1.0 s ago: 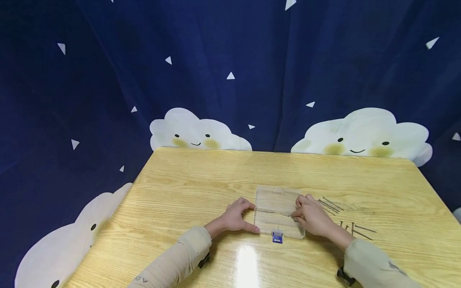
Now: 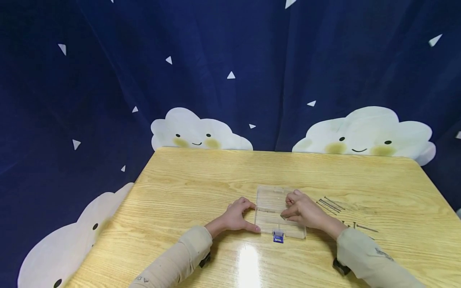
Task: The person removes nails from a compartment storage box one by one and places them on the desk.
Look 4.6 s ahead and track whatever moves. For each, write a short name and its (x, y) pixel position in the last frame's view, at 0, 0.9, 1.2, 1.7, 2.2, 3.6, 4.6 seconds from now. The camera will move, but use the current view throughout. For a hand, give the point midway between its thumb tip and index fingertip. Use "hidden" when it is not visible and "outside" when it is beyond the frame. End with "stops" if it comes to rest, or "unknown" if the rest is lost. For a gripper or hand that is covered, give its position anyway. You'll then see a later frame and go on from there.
small thin metal nail: (284, 218) (282, 217) (291, 215) (304, 218) (318, 225) (321, 233) (321, 233)
right hand: (285, 218) (285, 217) (292, 217) (306, 219) (321, 226) (305, 215) (293, 219)

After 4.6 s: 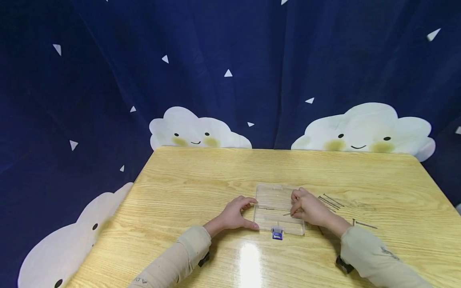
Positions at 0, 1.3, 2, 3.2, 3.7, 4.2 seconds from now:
small thin metal nail: (295, 216) (297, 216) (293, 216) (312, 217) (320, 222) (322, 225)
right hand: (292, 217) (296, 215) (292, 216) (313, 215) (322, 219) (322, 222)

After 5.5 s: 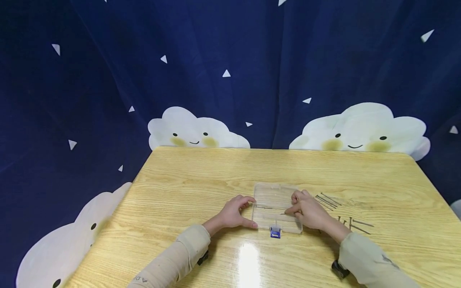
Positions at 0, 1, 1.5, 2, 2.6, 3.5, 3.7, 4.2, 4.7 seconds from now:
small thin metal nail: (284, 214) (287, 214) (284, 212) (283, 212) (282, 213) (279, 213) (279, 213) (283, 209) (293, 211)
right hand: (292, 212) (289, 214) (286, 211) (285, 213) (283, 214) (280, 215) (280, 214) (285, 211) (295, 213)

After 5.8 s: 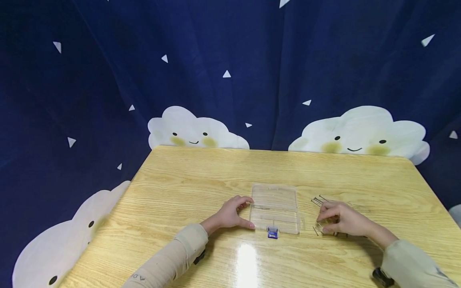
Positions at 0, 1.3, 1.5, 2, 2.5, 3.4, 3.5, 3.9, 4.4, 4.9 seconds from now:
small thin metal nail: hidden hidden hidden (266, 209) (262, 212) (261, 212) (261, 211) (261, 212) (267, 211) (281, 214)
right hand: (320, 227) (284, 210) (278, 210) (273, 209) (269, 210) (261, 213) (261, 213) (262, 212) (268, 211) (282, 215)

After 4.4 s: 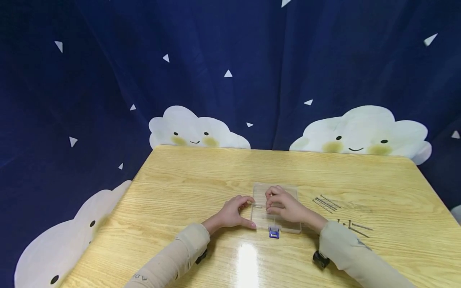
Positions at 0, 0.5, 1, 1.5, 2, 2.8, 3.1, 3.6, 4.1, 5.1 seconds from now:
small thin metal nail: (268, 210) (283, 214) (303, 220) (315, 223) (317, 226) hidden hidden hidden hidden hidden
right hand: (269, 211) (284, 215) (305, 221) (317, 223) (320, 223) (288, 202) (275, 205) (268, 209) (266, 208) (259, 210)

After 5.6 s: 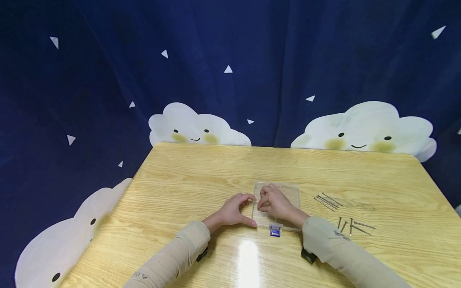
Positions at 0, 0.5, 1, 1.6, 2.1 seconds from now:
small thin metal nail: (259, 209) (259, 208) (262, 207) (273, 208) (288, 211)
right hand: (260, 210) (260, 210) (264, 207) (275, 208) (289, 212)

